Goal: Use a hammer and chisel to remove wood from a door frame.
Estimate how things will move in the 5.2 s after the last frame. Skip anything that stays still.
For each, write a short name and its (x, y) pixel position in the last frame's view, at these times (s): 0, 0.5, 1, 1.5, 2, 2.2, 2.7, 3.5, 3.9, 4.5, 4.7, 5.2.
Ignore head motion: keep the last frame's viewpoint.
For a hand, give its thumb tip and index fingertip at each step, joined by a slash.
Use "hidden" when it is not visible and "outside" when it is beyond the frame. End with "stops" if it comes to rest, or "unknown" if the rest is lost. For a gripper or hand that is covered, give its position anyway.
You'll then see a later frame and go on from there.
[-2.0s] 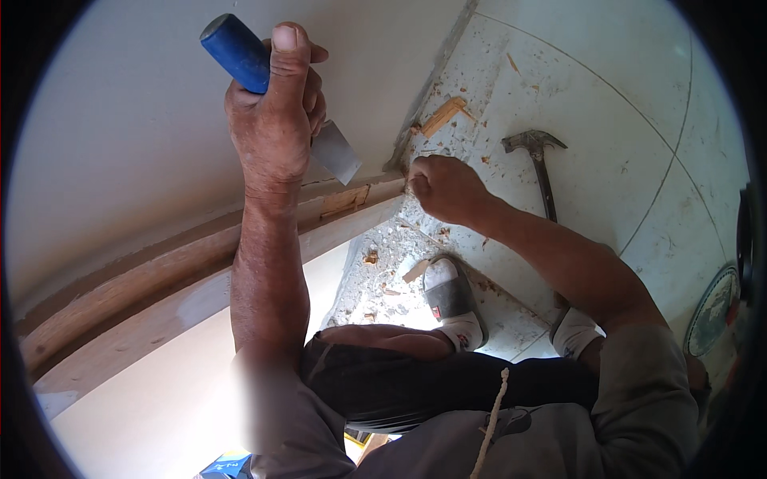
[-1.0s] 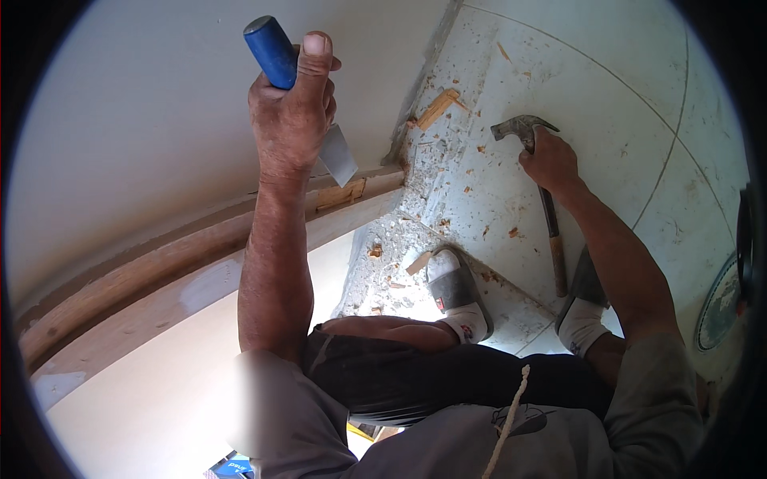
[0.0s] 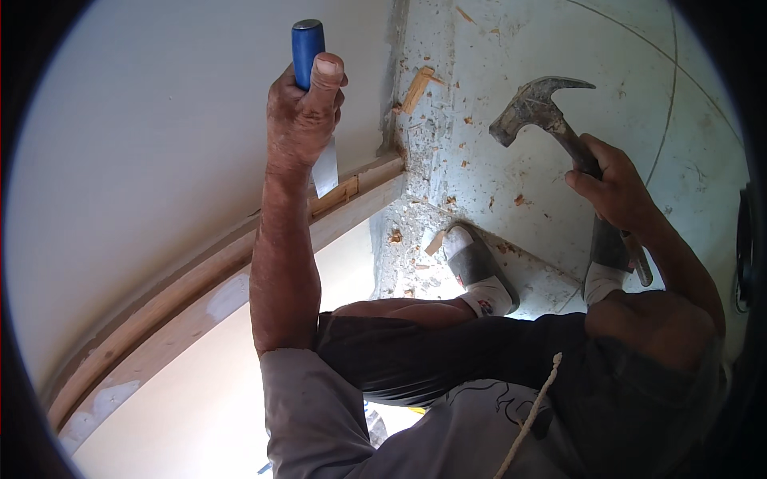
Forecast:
blue-handled chisel: (306, 74) (313, 65) (311, 62) (326, 63) (323, 64) (332, 70) (334, 70) (365, 82) (367, 74) (352, 76) (361, 67) (350, 76)
claw hammer: (597, 177) (583, 182) (582, 179) (587, 176) (606, 127) (601, 147) (598, 149) (602, 132) (601, 113) (592, 104) (588, 89) (563, 96)
left hand: (338, 53)/(336, 91) (341, 45)/(342, 83) (336, 40)/(346, 81) (353, 46)/(351, 85) (358, 45)/(350, 89) (363, 53)/(352, 95) (368, 53)/(354, 94) (403, 77)/(370, 104) (404, 68)/(373, 98) (386, 62)/(359, 98) (396, 56)/(368, 92) (383, 61)/(357, 97)
right hand: (571, 173)/(577, 165) (555, 179)/(568, 173) (554, 177)/(566, 170) (557, 173)/(568, 167) (567, 102)/(577, 109) (562, 122)/(571, 128) (559, 130)/(569, 138) (541, 40)/(567, 68) (539, 30)/(561, 56) (498, 58)/(527, 75) (518, 7)/(541, 31) outside/(526, 20)

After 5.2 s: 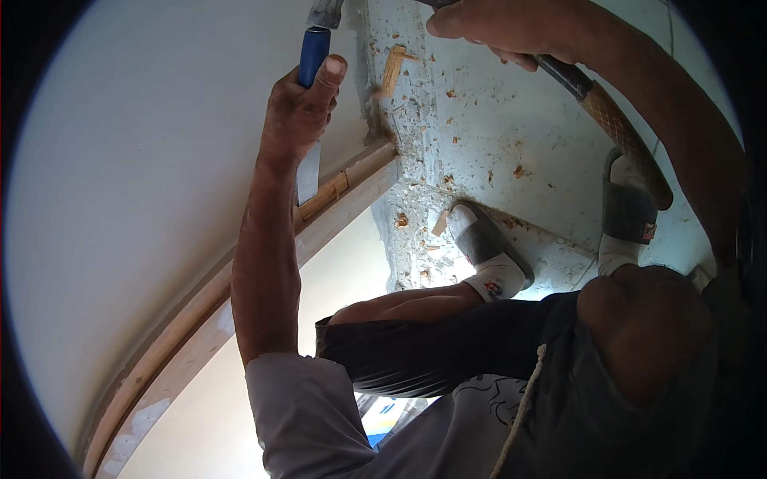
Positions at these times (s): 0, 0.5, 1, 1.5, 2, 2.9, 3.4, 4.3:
blue-handled chisel: (310, 73) (314, 64) (324, 61) (313, 79) (322, 85) (319, 81) (313, 84) (315, 91)
claw hammer: (537, 56) (553, 32) (548, 36) (529, 68) (563, 75) (545, 81) (544, 71) (518, 89)
left hand: (338, 50)/(326, 91) (339, 40)/(333, 84) (357, 44)/(342, 84) (354, 67)/(330, 105) (365, 75)/(335, 110) (361, 78)/(334, 105) (357, 72)/(330, 108) (356, 84)/(328, 116)
right hand: outside outside outside (446, 13)/(474, 23) outside/(507, 15) (453, 8)/(483, 20) (454, 11)/(479, 21) (444, 48)/(460, 38)

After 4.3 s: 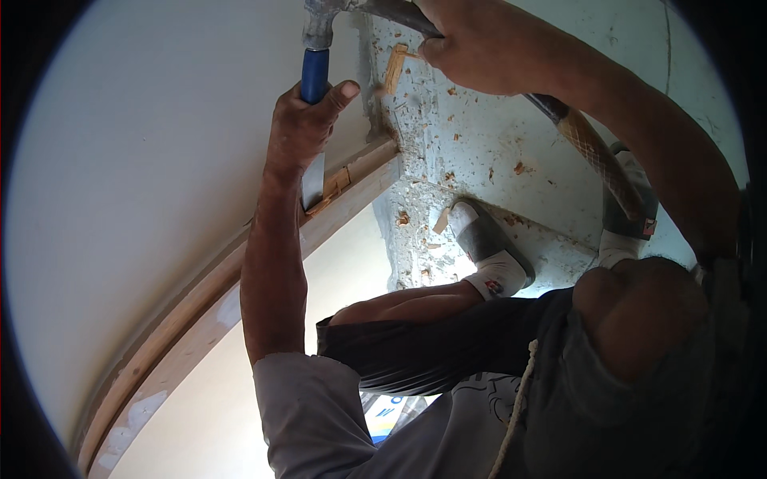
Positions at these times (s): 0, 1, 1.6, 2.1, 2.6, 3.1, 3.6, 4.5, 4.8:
blue-handled chisel: (314, 90) (456, 167) (286, 98) (344, 91) (311, 98) (267, 92) (292, 81) (343, 78) (336, 79)
claw hammer: (509, 81) (569, 88) (568, 97) (570, 107) (575, 94) (574, 103) (578, 104) (587, 93) (567, 89)
left hand: (354, 82)/(327, 115) (479, 182)/(446, 172) (315, 69)/(314, 110) (382, 84)/(357, 120) (356, 71)/(349, 120) (296, 55)/(303, 98) (328, 54)/(323, 94) (384, 70)/(357, 104) (382, 74)/(352, 106)
right hand: (436, 44)/(453, 35) (518, 50)/(539, 60) (516, 61)/(537, 70) (522, 72)/(541, 80) (531, 54)/(548, 66) (526, 63)/(544, 74) (531, 63)/(548, 72) (522, 6)/(546, 29) (479, 31)/(511, 45)

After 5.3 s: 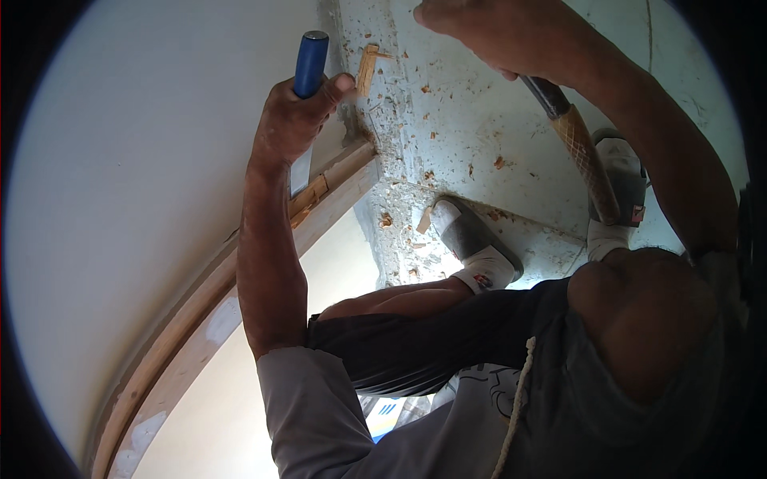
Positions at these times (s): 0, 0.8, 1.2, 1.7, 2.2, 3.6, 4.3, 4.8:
blue-handled chisel: (307, 84) (284, 85) (287, 82) (302, 79) (294, 90) (303, 90) (299, 94) (291, 97)
claw hammer: (530, 77) (494, 54) (501, 44) (505, 49) (495, 56) (484, 78) (481, 78) (489, 74)
left hand: (350, 79)/(320, 110) (328, 73)/(304, 106) (329, 70)/(304, 104) (341, 72)/(312, 101) (334, 80)/(308, 109) (342, 80)/(316, 107) (336, 86)/(311, 114) (331, 86)/(306, 115)
right hand: (445, 7)/(461, 28) (403, 3)/(426, 1) outside outside (413, 25)/(437, 24) (406, 36)/(425, 35) (406, 54)/(426, 50) (385, 25)/(412, 27)

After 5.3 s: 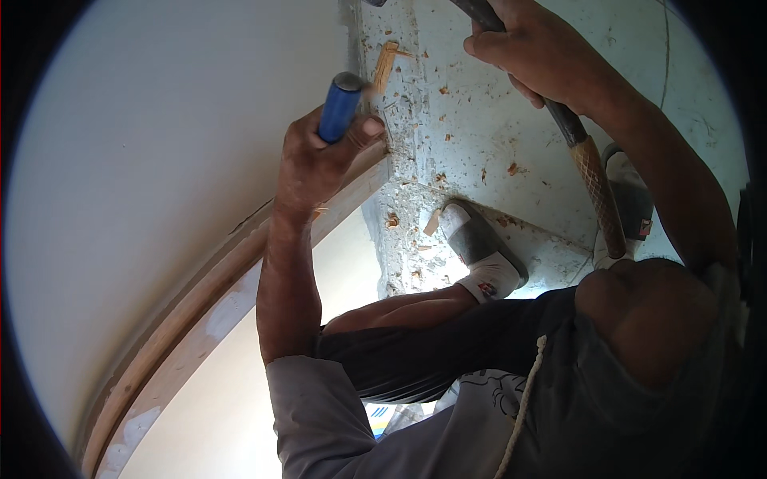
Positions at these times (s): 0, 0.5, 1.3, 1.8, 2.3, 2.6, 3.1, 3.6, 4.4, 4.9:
blue-handled chisel: (333, 127) (246, 121) (306, 103) (309, 102) (316, 96) (317, 95) (317, 88) (322, 93) (243, 98) (293, 73)
claw hammer: (545, 93) (542, 113) (545, 97) (553, 106) (557, 90) (549, 98) (546, 76) (534, 82) (567, 110) (575, 105)
left hand: (379, 117)/(350, 143) (282, 86)/(287, 125) (356, 93)/(324, 124) (360, 95)/(327, 124) (365, 90)/(332, 126) (361, 93)/(329, 119) (361, 83)/(330, 111) (364, 91)/(336, 125) (270, 58)/(284, 105) (329, 46)/(325, 86)
right hand: (482, 45)/(508, 53) (474, 70)/(493, 74) (466, 41)/(496, 44) (468, 42)/(506, 48) outside (469, 26)/(495, 37) outside/(481, 9) (461, 64)/(478, 59) (529, 88)/(544, 89) (539, 83)/(551, 86)

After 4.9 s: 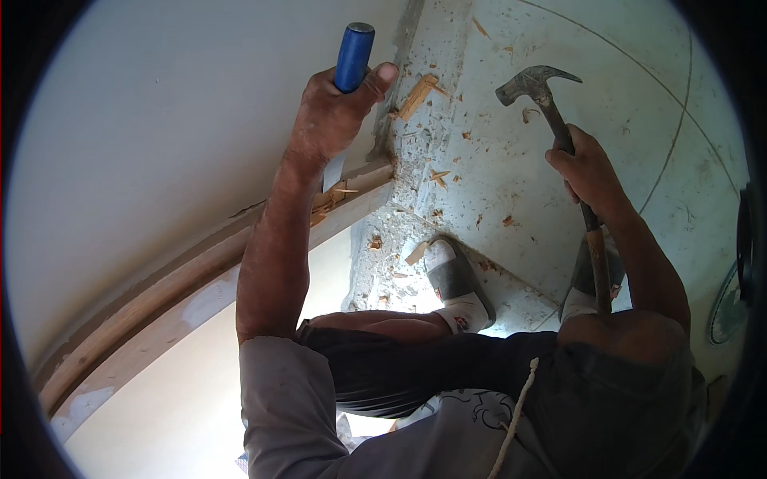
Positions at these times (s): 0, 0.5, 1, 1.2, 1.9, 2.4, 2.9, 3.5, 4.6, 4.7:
blue-handled chisel: (349, 78) (359, 79) (362, 80) (363, 82) (382, 89) (379, 84) (384, 93) (381, 89) (389, 91) (397, 89)
claw hammer: (578, 177) (578, 177) (578, 177) (578, 175) (598, 133) (584, 133) (592, 146) (571, 133) (593, 140) (598, 134)
left hand: (395, 66)/(371, 101) (404, 72)/(377, 104) (406, 76)/(378, 105) (410, 75)/(380, 108) (427, 92)/(390, 116) (424, 90)/(387, 113) (426, 102)/(390, 121) (424, 95)/(390, 115) (428, 101)/(394, 118) (432, 99)/(398, 116)
right hand: (552, 152)/(562, 156) (552, 150)/(563, 154) (553, 150)/(564, 154) (554, 151)/(564, 156) (553, 92)/(567, 93) (537, 100)/(555, 105) (556, 78)/(567, 92) (533, 92)/(548, 98) (552, 75)/(565, 87) (568, 62)/(572, 74)

